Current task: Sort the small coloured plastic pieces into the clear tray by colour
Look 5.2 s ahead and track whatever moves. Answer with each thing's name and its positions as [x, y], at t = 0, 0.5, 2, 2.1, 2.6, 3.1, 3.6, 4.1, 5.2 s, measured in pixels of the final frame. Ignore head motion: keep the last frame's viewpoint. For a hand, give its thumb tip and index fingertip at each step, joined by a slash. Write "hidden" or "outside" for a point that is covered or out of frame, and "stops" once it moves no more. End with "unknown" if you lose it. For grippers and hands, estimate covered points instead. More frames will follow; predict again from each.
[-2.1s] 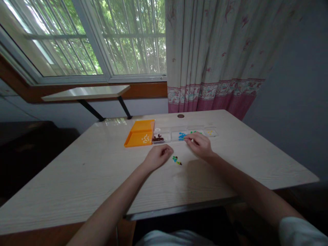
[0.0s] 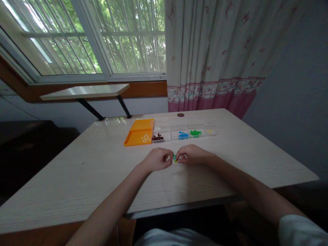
small yellow plastic piece: [176, 161] [176, 162] [174, 150] [174, 150] [176, 149] [183, 139] [200, 128] [212, 130] hidden
left hand: [170, 160]/[172, 160] [169, 160]/[171, 161] [176, 152]/[175, 153] [176, 152]/[174, 154] [175, 154]/[175, 155] [172, 164]/[176, 163] [171, 163]/[175, 161] [169, 161]/[172, 159] [171, 160]/[173, 161]
right hand: [180, 161]/[178, 161] [180, 163]/[177, 163] [176, 153]/[175, 150] [176, 152]/[175, 150] [178, 150]/[177, 149] [185, 140]/[184, 139] [201, 130]/[200, 129] [216, 129]/[215, 130] [181, 156]/[180, 157]

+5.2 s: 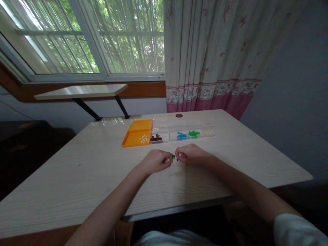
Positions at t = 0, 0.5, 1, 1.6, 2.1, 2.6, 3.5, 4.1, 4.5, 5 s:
small green plastic piece: [173, 157] [173, 157] [173, 157] [173, 152] [174, 152] [175, 148] [187, 133] [196, 130] hidden hidden
small brown plastic piece: [178, 160] [178, 160] [178, 160] [178, 160] [178, 160] [178, 160] hidden hidden [173, 149] [172, 148]
left hand: [169, 161]/[171, 162] [169, 161]/[170, 162] [170, 160]/[171, 161] [171, 155]/[172, 154] [172, 155]/[172, 155] [173, 154]/[171, 150] [176, 163]/[178, 160] [175, 161]/[177, 160] [171, 147]/[172, 150] [172, 147]/[172, 150]
right hand: [180, 157]/[178, 158] [179, 157]/[178, 158] [179, 156]/[178, 156] [174, 154]/[173, 154] [174, 155]/[174, 154] [174, 152]/[175, 152] [187, 133]/[186, 134] [198, 131]/[197, 131] [179, 145]/[177, 142] [174, 150]/[173, 147]

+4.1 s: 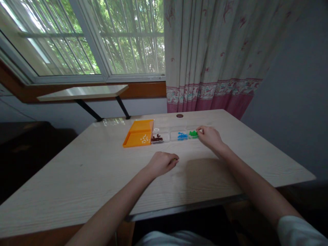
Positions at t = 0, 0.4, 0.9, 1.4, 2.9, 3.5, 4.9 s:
small brown plastic piece: hidden [174, 149] [173, 148] [174, 145] [162, 138] hidden hidden
left hand: [176, 161]/[178, 161] [172, 147]/[173, 150] [173, 147]/[173, 150] [171, 150]/[172, 148] [161, 141]/[161, 139] [165, 144]/[165, 144] [171, 153]/[172, 150]
right hand: [199, 131]/[198, 131] [180, 145]/[178, 142] [175, 150]/[174, 147] [177, 148]/[174, 145] [181, 159]/[177, 159] [176, 153]/[176, 153] [176, 151]/[176, 150]

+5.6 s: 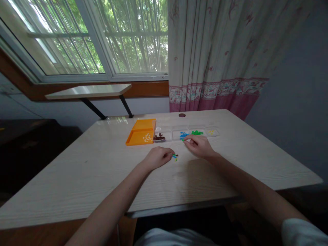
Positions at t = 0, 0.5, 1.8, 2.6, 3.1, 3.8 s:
small green plastic piece: [183, 141] [193, 132] hidden hidden hidden hidden
small blue plastic piece: hidden [175, 157] [177, 157] [175, 151] [180, 162] [180, 161]
right hand: [185, 142]/[185, 141] [195, 134]/[194, 132] [182, 155]/[179, 157] [176, 152]/[176, 153] [181, 149]/[179, 149] [182, 162]/[180, 162]

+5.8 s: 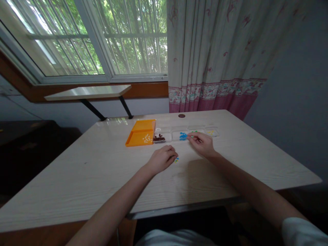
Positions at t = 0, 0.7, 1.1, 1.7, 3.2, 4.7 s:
small brown plastic piece: hidden [174, 147] [175, 147] [176, 148] [165, 138] hidden
small green plastic piece: hidden hidden hidden hidden [176, 160] [175, 151]
left hand: [175, 157]/[178, 157] [173, 147]/[172, 145] [174, 148]/[174, 147] [174, 150]/[175, 149] [164, 141]/[164, 139] [174, 154]/[175, 153]
right hand: [188, 138]/[187, 137] [179, 145]/[178, 143] [177, 150]/[175, 147] [178, 150]/[176, 148] [179, 162]/[176, 161] [176, 152]/[177, 152]

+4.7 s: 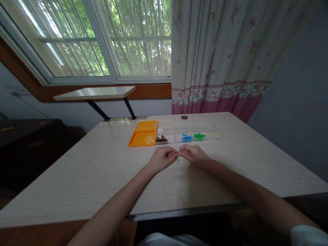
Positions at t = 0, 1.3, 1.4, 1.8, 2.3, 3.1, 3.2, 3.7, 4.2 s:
small green plastic piece: [178, 152] [177, 152] [179, 151] [190, 140] [195, 136] hidden hidden hidden hidden
small green plastic piece: [174, 159] [174, 159] [174, 159] [175, 157] [174, 157] [175, 150] [176, 150] [180, 146] [186, 143]
left hand: [177, 155]/[177, 155] [177, 154]/[177, 153] [176, 154]/[176, 153] [171, 161]/[175, 157] [172, 159]/[175, 159] [176, 150]/[175, 151] [176, 150]/[175, 152] [175, 151]/[176, 152] [171, 158]/[177, 158]
right hand: [178, 154]/[179, 153] [181, 153]/[179, 152] [182, 152]/[180, 151] [192, 141]/[190, 140] [196, 137]/[195, 136] [184, 148]/[181, 144] [179, 153]/[176, 149] [183, 148]/[181, 148] [188, 145]/[186, 143]

